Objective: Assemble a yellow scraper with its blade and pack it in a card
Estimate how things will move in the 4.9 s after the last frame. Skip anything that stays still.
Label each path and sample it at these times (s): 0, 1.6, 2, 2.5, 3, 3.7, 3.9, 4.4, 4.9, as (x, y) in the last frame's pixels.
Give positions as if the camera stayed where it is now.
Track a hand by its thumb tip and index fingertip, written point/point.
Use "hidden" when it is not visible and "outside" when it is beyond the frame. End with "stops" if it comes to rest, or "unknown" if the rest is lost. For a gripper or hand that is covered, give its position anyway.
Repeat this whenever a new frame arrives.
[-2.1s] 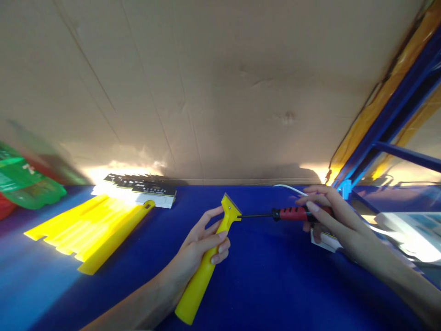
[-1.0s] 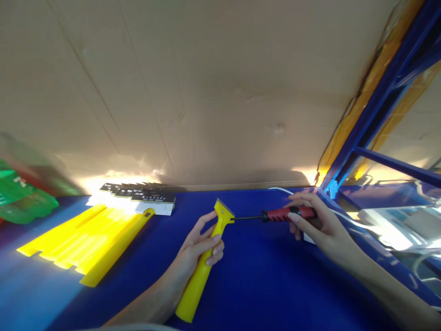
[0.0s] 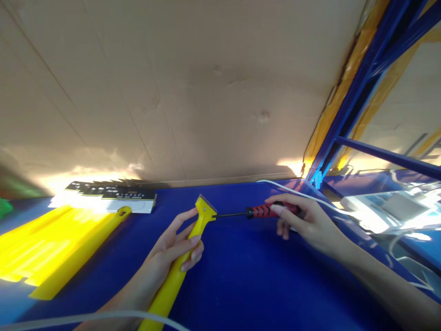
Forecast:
right hand: (270, 204)/(265, 203) (267, 212)/(265, 209) (275, 222)/(274, 198) (271, 213)/(269, 192) (276, 201)/(274, 192) (276, 200)/(269, 194) (277, 199)/(273, 196) (279, 191)/(274, 199) (275, 205)/(274, 186)

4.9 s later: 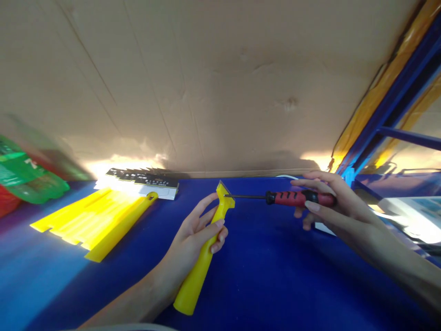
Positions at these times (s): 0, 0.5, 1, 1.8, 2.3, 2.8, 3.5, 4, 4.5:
red and black screwdriver: (287, 198) (285, 199) (290, 202) (291, 202) (292, 203) (288, 206) (290, 206) (296, 211) (294, 217)
right hand: (305, 198)/(302, 179) (307, 193)/(303, 191) (313, 184)/(306, 195) (313, 185)/(304, 195) (316, 187)/(304, 190) (309, 196)/(299, 189) (295, 216)/(293, 198) (292, 224)/(289, 206) (291, 209)/(292, 229)

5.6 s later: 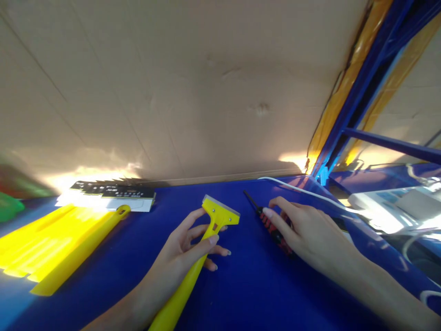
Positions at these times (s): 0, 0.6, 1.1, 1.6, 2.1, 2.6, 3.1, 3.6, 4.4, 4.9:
yellow scraper: (196, 265) (244, 240) (174, 223) (171, 216) (198, 222) (201, 232) (211, 260) (209, 266) (224, 260) (205, 262)
black and white packaging card: (338, 227) (325, 223) (276, 181) (193, 249) (201, 249) (200, 262) (209, 230) (209, 233) (219, 210) (214, 207)
left hand: (225, 233)/(207, 209) (261, 214)/(241, 195) (185, 191)/(194, 184) (186, 197)/(183, 194) (204, 204)/(199, 196) (212, 207)/(201, 197) (207, 200)/(216, 200) (212, 212)/(214, 214) (202, 204)/(214, 207) (215, 217)/(200, 187)
right hand: (268, 208)/(270, 213) (310, 226)/(305, 209) (281, 172)/(288, 186) (226, 245)/(225, 250) (220, 250)/(229, 250) (232, 252)/(209, 252) (227, 226)/(228, 220) (226, 226)/(230, 224) (231, 206)/(241, 194) (226, 205)/(236, 193)

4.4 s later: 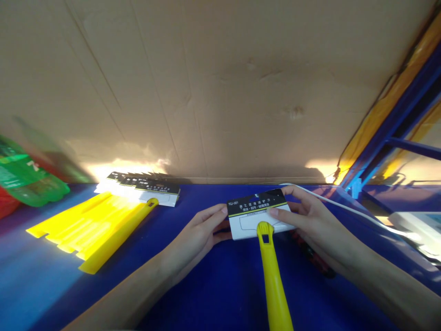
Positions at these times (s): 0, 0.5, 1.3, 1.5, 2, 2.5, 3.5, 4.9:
yellow scraper: (271, 267) (256, 267) (209, 228) (192, 228) (158, 231) (132, 235) stops
black and white packaging card: (259, 213) (257, 210) (248, 195) (234, 197) (195, 194) (159, 196) (165, 197) (165, 197)
left hand: (233, 205)/(242, 209) (251, 220)/(229, 188) (233, 227)/(232, 201) (217, 225)/(221, 211) (175, 225)/(173, 228) (150, 220)/(143, 214) (210, 233)/(217, 230) (247, 230)/(249, 233)
right hand: (266, 210)/(272, 199) (264, 210)/(270, 197) (252, 201)/(250, 184) (236, 203)/(245, 208) (193, 191)/(203, 197) (166, 190)/(172, 193) (284, 212)/(274, 211) (309, 219)/(308, 229)

